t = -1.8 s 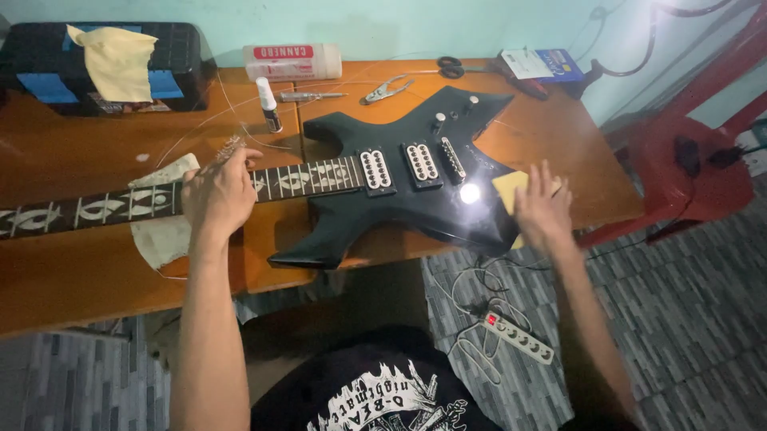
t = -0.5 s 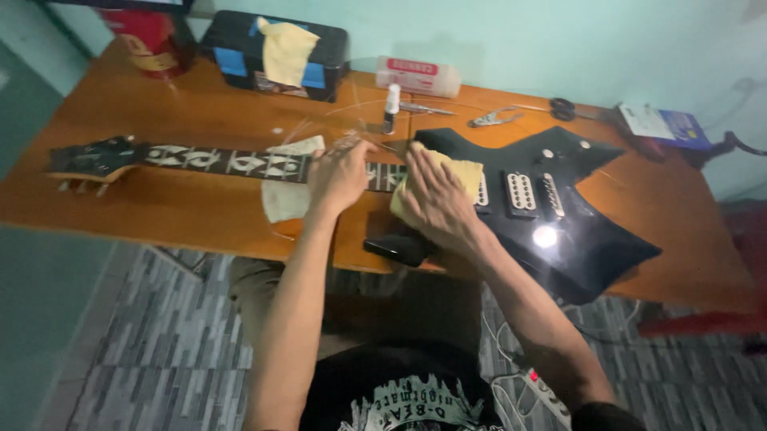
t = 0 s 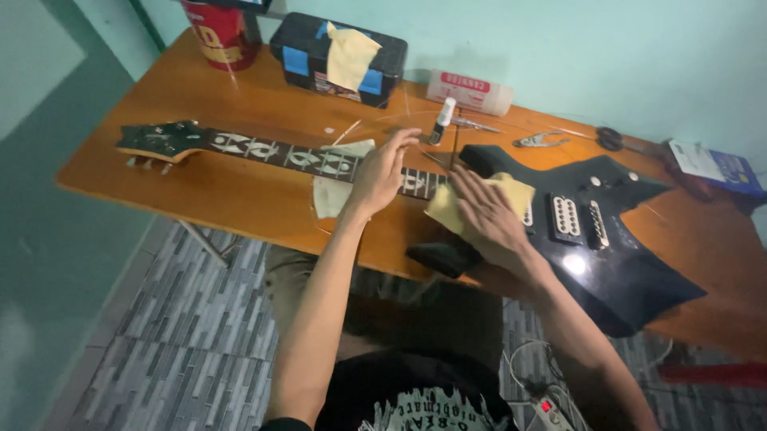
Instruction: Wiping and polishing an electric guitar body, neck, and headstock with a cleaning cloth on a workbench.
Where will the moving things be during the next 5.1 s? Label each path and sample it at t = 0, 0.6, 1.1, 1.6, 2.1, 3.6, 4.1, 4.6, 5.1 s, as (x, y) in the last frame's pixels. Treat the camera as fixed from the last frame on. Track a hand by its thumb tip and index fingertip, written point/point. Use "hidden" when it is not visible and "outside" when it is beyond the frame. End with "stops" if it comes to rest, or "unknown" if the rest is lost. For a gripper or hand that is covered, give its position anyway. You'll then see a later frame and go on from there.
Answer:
yellow cleaning cloth: (479, 201) (435, 189) (396, 188) (439, 192) (437, 203) (411, 185) (417, 194) (393, 193) (341, 178)
left hand: (400, 149)/(422, 132) (460, 181)/(462, 158) (440, 205)/(444, 173) (504, 206)/(503, 180) (459, 197)/(459, 176) (474, 182)/(466, 150) (432, 247)/(438, 197) (411, 227)/(399, 172) (370, 212)/(343, 167)
right hand: (454, 204)/(449, 173) (503, 182)/(494, 147) (532, 217)/(510, 200) (537, 224)/(514, 201) (495, 218)/(498, 188) (506, 214)/(506, 185) (504, 213)/(506, 185) (505, 217)/(506, 184) (498, 217)/(501, 188)

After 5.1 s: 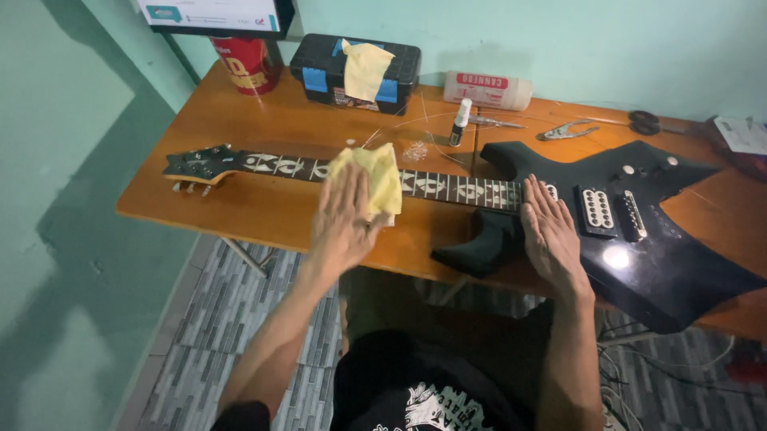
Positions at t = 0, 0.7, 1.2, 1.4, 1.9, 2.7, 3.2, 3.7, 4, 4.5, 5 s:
yellow cleaning cloth: (364, 183) (299, 177) (303, 176) (253, 168) (276, 171) (366, 181) (437, 193) (366, 172) (500, 185) (473, 189) (501, 202)
left hand: (394, 213)/(366, 173) (329, 198)/(308, 169) (328, 226)/(311, 173) (283, 181)/(252, 150) (303, 177)/(278, 147) (404, 223)/(395, 165) (435, 227)/(431, 190) (381, 204)/(374, 167) (531, 241)/(527, 192) (484, 224)/(485, 177) (538, 266)/(512, 209)
right hand: (525, 210)/(526, 180) (528, 211)/(522, 184) (524, 210)/(522, 183) (522, 211)/(521, 183) (521, 210)/(520, 183) (518, 209)/(523, 183) (528, 209)/(523, 182) (523, 208)/(521, 181) (536, 211)/(529, 176) (551, 196)/(534, 169) (611, 190)/(585, 154)

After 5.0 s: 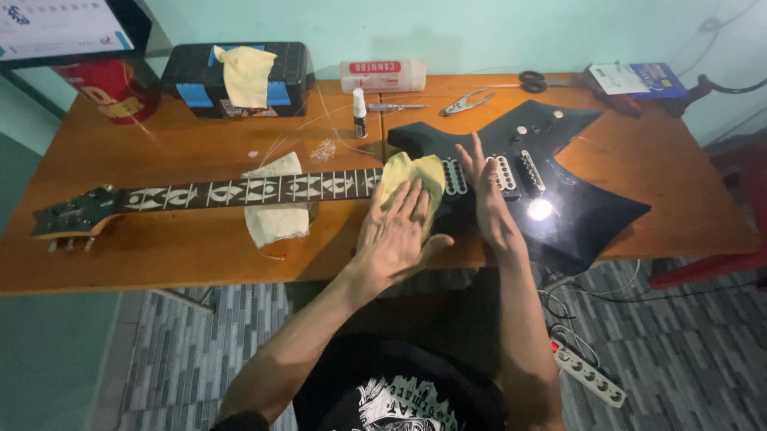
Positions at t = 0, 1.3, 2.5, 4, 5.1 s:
yellow cleaning cloth: (411, 189) (415, 192) (428, 202) (432, 209) (395, 208)
left hand: (456, 244)/(426, 192) (471, 198)/(435, 156) (472, 247)/(451, 188) (468, 233)/(450, 181) (421, 243)/(398, 184)
right hand: (497, 160)/(474, 128) (488, 159)/(470, 127) (507, 159)/(471, 130) (524, 162)/(480, 127) (505, 170)/(466, 135)

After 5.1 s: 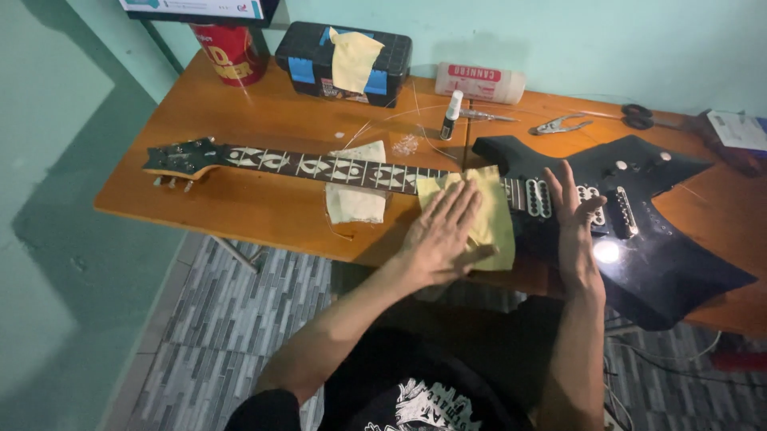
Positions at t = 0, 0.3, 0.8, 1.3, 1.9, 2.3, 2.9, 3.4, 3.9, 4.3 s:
yellow cleaning cloth: (470, 217) (470, 199) (468, 198) (443, 194) (250, 165) (286, 181) (279, 167) (243, 155) (273, 171) (280, 171)
left hand: (490, 258)/(478, 194) (484, 229)/(472, 170) (480, 237)/(466, 170) (463, 214)/(439, 162) (270, 157)/(236, 134) (296, 189)/(279, 169) (307, 157)/(295, 132) (271, 138)/(265, 135) (293, 168)/(284, 144) (301, 179)/(289, 150)
right hand: (613, 204)/(567, 159) (611, 203)/(568, 161) (611, 201)/(564, 159) (606, 204)/(560, 161) (593, 209)/(552, 166) (587, 210)/(551, 168) (591, 211)/(552, 168) (588, 212)/(550, 166) (505, 215)/(513, 175) (489, 213)/(491, 176)

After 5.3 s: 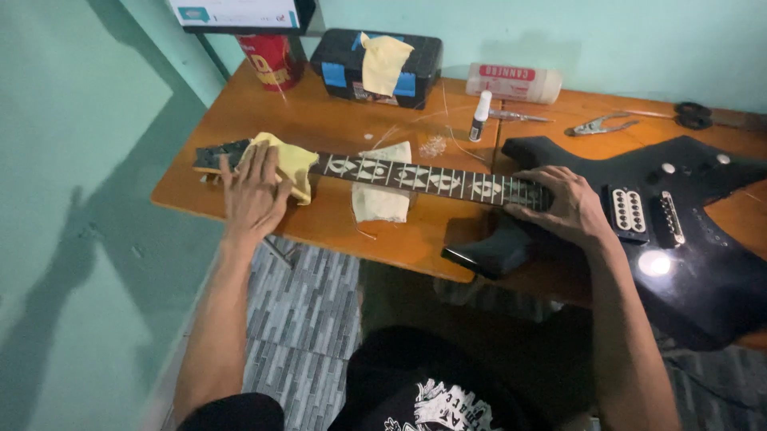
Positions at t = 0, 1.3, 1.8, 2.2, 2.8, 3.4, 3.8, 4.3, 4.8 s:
yellow cleaning cloth: (278, 164) (293, 172) (290, 167) (373, 178) (406, 177) (440, 179) (455, 198) (496, 194) (516, 206)
left hand: (290, 181)/(275, 151) (292, 184)/(292, 158) (298, 176)/(297, 150) (423, 213)/(419, 169) (448, 202)/(436, 162) (489, 205)/(468, 159) (502, 241)/(484, 182) (555, 246)/(530, 187) (584, 260)/(525, 248)
right hand: (511, 213)/(517, 176) (512, 215)/(518, 176) (511, 213)/(518, 175) (514, 217)/(518, 173) (511, 215)/(519, 175) (511, 214)/(521, 176) (510, 212)/(520, 175) (587, 161)/(567, 133) (587, 158)/(565, 127)

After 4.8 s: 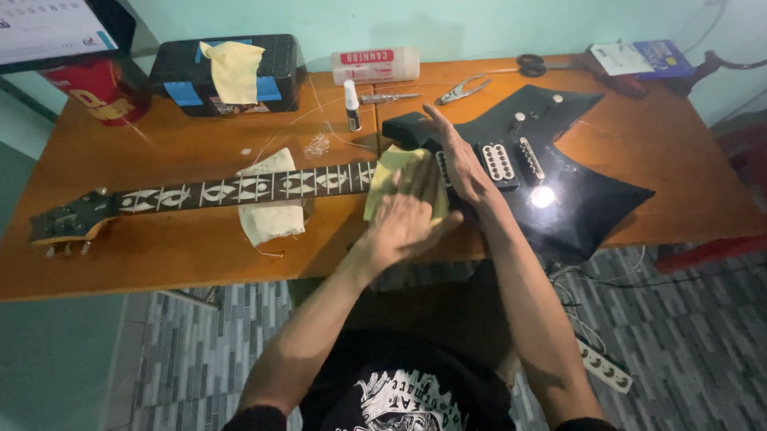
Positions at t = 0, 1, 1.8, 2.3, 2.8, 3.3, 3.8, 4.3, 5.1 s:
yellow cleaning cloth: (405, 186) (413, 189) (393, 198) (386, 194) (378, 180) (363, 177) (358, 179) (335, 180) (321, 174)
left hand: (472, 219)/(426, 221) (422, 204)/(425, 148) (411, 192)/(396, 159) (404, 196)/(386, 164) (388, 152)/(372, 135) (370, 159)/(357, 139) (378, 173)/(355, 149) (360, 184)/(331, 155) (363, 182)/(317, 157)
right hand: (448, 127)/(424, 102) (466, 118)/(427, 100) (453, 121)/(420, 107) (454, 123)/(421, 108) (452, 124)/(421, 109) (451, 125)/(418, 113) (446, 122)/(414, 114) (442, 121)/(412, 112) (441, 125)/(412, 118)

